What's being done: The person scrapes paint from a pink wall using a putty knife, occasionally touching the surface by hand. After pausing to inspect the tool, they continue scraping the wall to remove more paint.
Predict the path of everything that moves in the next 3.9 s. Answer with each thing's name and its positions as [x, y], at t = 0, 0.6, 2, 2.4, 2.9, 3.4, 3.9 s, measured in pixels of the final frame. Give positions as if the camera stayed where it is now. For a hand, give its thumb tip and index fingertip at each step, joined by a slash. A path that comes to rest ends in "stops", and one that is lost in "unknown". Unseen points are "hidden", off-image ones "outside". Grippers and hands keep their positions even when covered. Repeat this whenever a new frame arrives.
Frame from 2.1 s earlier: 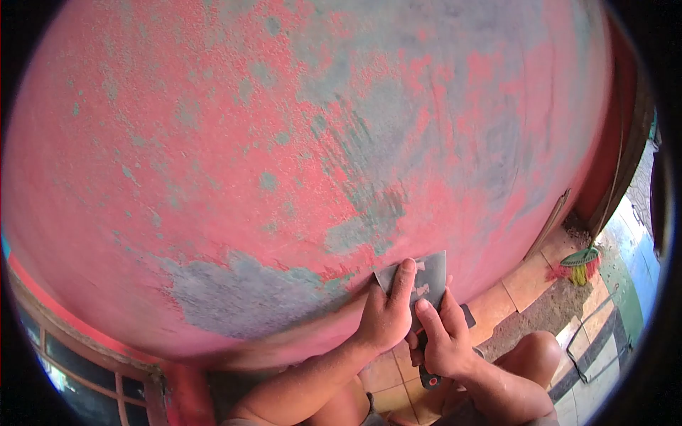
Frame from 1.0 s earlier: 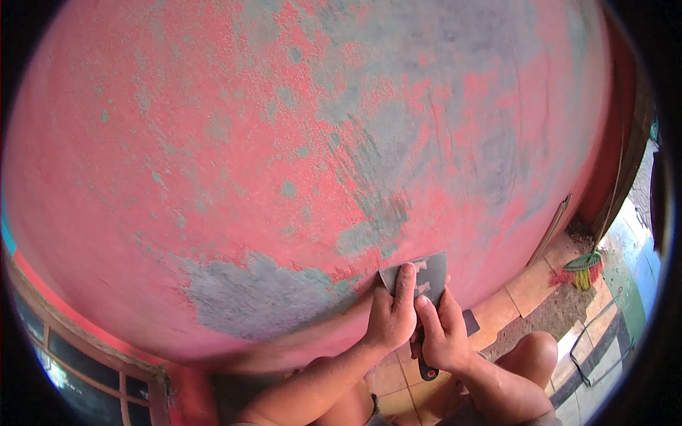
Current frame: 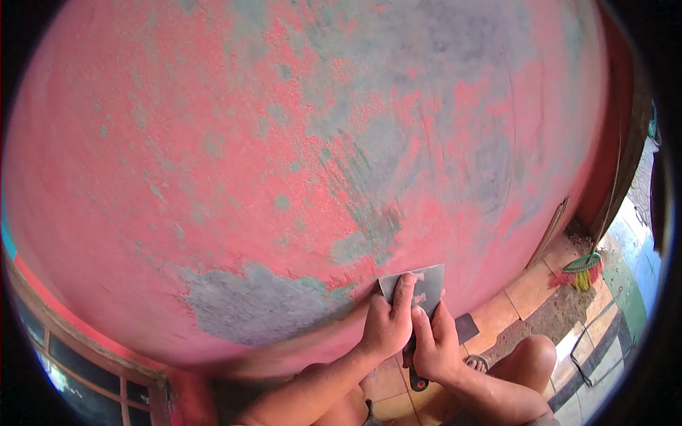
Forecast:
putty knife with black and orange handle: [416, 311] [418, 300] [449, 293] [458, 289] [419, 319] [405, 313] [406, 312]
left hand: [408, 277]/[426, 286] [409, 266]/[434, 275] [376, 332]/[374, 294] [401, 338]/[410, 302] [405, 335]/[410, 332] [374, 289]/[397, 293] [376, 287]/[401, 294]
right hand: [417, 309]/[414, 299] [419, 305]/[414, 298] [462, 263]/[445, 268] [477, 254]/[462, 257] [410, 291]/[415, 289] [395, 284]/[406, 282] [396, 282]/[401, 285]

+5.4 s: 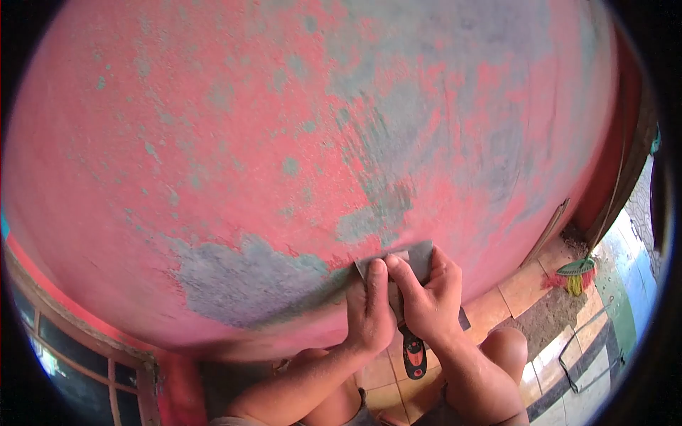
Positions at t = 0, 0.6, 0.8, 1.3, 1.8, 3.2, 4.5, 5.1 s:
putty knife with black and orange handle: [402, 296] [401, 301] [401, 301] [392, 312] [424, 306] [417, 298] stops
left hand: [376, 263]/[402, 267] [376, 268]/[397, 269] [376, 267]/[401, 266] [363, 272]/[395, 287] [407, 267]/[425, 282] [403, 266]/[414, 278] [405, 262]/[416, 272] [405, 264]/[418, 269]
right hand: [395, 259]/[399, 261] [394, 262]/[399, 265] [393, 264]/[397, 267] [378, 270]/[390, 274] [423, 263]/[418, 273] [416, 260]/[414, 276] [422, 256]/[416, 270] [425, 255]/[421, 271]

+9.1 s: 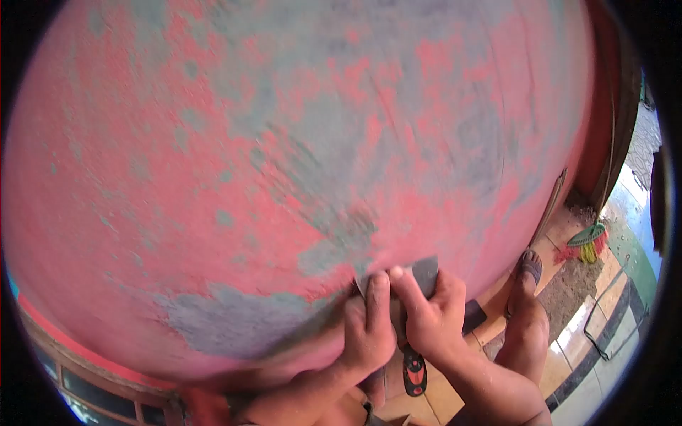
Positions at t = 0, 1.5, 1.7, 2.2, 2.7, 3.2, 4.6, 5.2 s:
right hand: [399, 273]/[400, 287] [395, 271]/[395, 284] [396, 271]/[396, 284] [396, 260]/[398, 274] [397, 274]/[399, 285] [397, 263]/[395, 274] [397, 268]/[395, 282] [391, 274]/[393, 286]

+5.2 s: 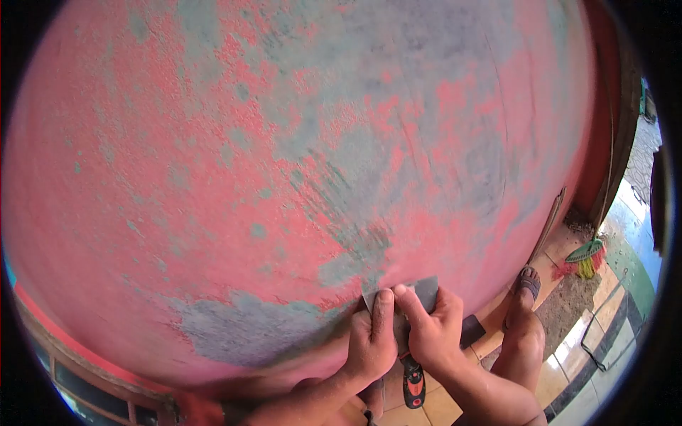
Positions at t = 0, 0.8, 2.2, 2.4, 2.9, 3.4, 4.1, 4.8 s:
putty knife with black and orange handle: [406, 328] [403, 318] [404, 327] [406, 326] [426, 325] [537, 276] [574, 250] [581, 260]
left hand: [381, 294]/[398, 301] [377, 283]/[397, 296] [392, 294]/[395, 288] [392, 299]/[392, 288] [390, 315]/[387, 335] [401, 318]/[401, 286] [385, 337]/[395, 311] [358, 359]/[372, 342]
right hand: [400, 286]/[401, 297] [400, 273]/[399, 290] [402, 285]/[401, 294] [402, 283]/[405, 293] [427, 281]/[424, 293] [555, 222]/[541, 227] [601, 202]/[582, 198] [600, 226]/[596, 206]

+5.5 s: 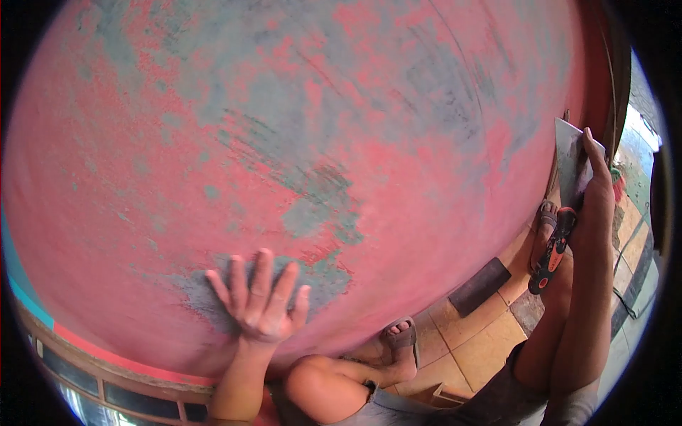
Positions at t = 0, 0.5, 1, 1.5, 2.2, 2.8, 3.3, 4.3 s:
putty knife with black and orange handle: [570, 195] [469, 264] [354, 319] [373, 305] [406, 251] [408, 255] [394, 271] [390, 274]
left hand: [299, 289]/[289, 264] [401, 353]/[397, 333] [350, 305]/[358, 304] [310, 320]/[309, 295] [406, 312]/[415, 283] [382, 274]/[399, 296] [368, 254]/[400, 260] [351, 250]/[387, 250]
right hand: [585, 132]/[565, 137] [469, 200]/[465, 219] [372, 268]/[356, 280] [383, 284]/[372, 283] [414, 211]/[422, 191] [398, 233]/[403, 233] [373, 246]/[380, 253] [372, 250]/[375, 256]

